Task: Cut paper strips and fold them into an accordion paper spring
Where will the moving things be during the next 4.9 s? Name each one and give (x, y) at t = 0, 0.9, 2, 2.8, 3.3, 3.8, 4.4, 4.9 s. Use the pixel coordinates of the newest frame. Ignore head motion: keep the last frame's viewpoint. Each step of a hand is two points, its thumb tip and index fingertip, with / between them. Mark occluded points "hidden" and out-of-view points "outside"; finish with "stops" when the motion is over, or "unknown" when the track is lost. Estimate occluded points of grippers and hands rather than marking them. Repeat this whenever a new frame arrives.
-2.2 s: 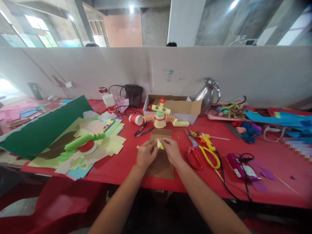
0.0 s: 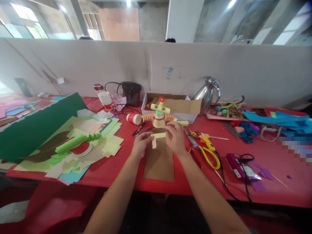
right hand: (167, 132)/(160, 125) (159, 137)/(159, 137) (159, 137)/(159, 137) (158, 139)/(157, 138) (158, 140)/(157, 137) (160, 138)/(158, 138) (157, 139)/(160, 137) (154, 140)/(156, 144)

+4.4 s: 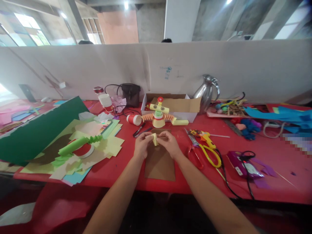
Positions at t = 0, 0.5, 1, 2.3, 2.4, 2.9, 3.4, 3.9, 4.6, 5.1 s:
left hand: (154, 136)/(152, 134) (154, 135)/(152, 135) (156, 137)/(153, 135) (156, 136)/(156, 134) (157, 137)/(156, 134) (158, 136)/(157, 133) (157, 135)/(157, 134) (159, 138)/(158, 134) (158, 138)/(157, 134) (155, 136)/(154, 133)
right hand: (157, 139)/(160, 137) (154, 140)/(156, 143) (156, 138)/(157, 135) (159, 136)/(157, 135) (158, 136)/(157, 135) (159, 136)/(158, 135) (159, 136)/(157, 136) (160, 136)/(157, 135) (158, 137)/(156, 137) (160, 140)/(155, 138)

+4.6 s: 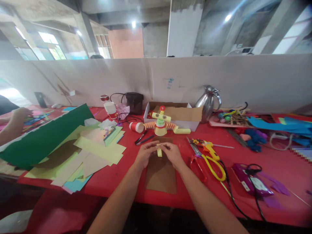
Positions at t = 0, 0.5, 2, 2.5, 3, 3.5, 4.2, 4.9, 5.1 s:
yellow and pink folded paper strips: (159, 150) (158, 149) (158, 144) (157, 144) (158, 148) (157, 145) stops
right hand: (160, 145)/(158, 145) (162, 149)/(157, 147) (160, 145)/(162, 144) (161, 146)/(162, 145) (162, 148)/(159, 146) (165, 150)/(158, 146) (161, 146)/(160, 144) (161, 150)/(161, 146) (162, 150)/(161, 146)

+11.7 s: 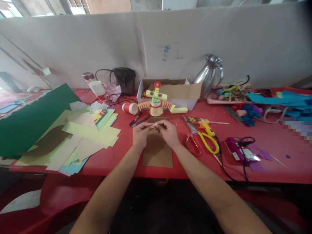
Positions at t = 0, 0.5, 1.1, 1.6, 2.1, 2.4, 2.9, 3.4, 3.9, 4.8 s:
yellow and pink folded paper strips: (154, 125) (154, 123) (155, 123) (152, 122) (152, 123) (152, 123) (149, 123) stops
yellow hot glue gun: (205, 125) (205, 125) (205, 125) (205, 125) (205, 125) (205, 125) (205, 125) (205, 125) (205, 125) (214, 115)
left hand: (155, 126)/(153, 124) (153, 123)/(151, 123) (156, 127)/(154, 120) (148, 122)/(149, 119) (149, 123)/(149, 119) (149, 123)/(149, 119) (147, 122)/(146, 119) stops
right hand: (156, 125)/(155, 125) (154, 125)/(153, 123) (156, 125)/(155, 123) (154, 127)/(155, 118) (156, 127)/(152, 126) (155, 128)/(151, 124) (156, 130)/(149, 123) (161, 120)/(164, 107) (155, 124)/(153, 119) (208, 123)/(207, 121)

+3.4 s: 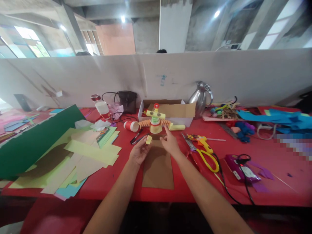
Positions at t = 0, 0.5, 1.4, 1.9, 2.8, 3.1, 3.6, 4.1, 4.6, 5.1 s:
yellow hot glue gun: (202, 140) (202, 140) (210, 133) (172, 142) (166, 143) stops
right hand: (162, 138)/(164, 125) (156, 141)/(154, 136) (206, 140)/(206, 139) (171, 152)/(171, 143) (167, 151)/(168, 143) stops

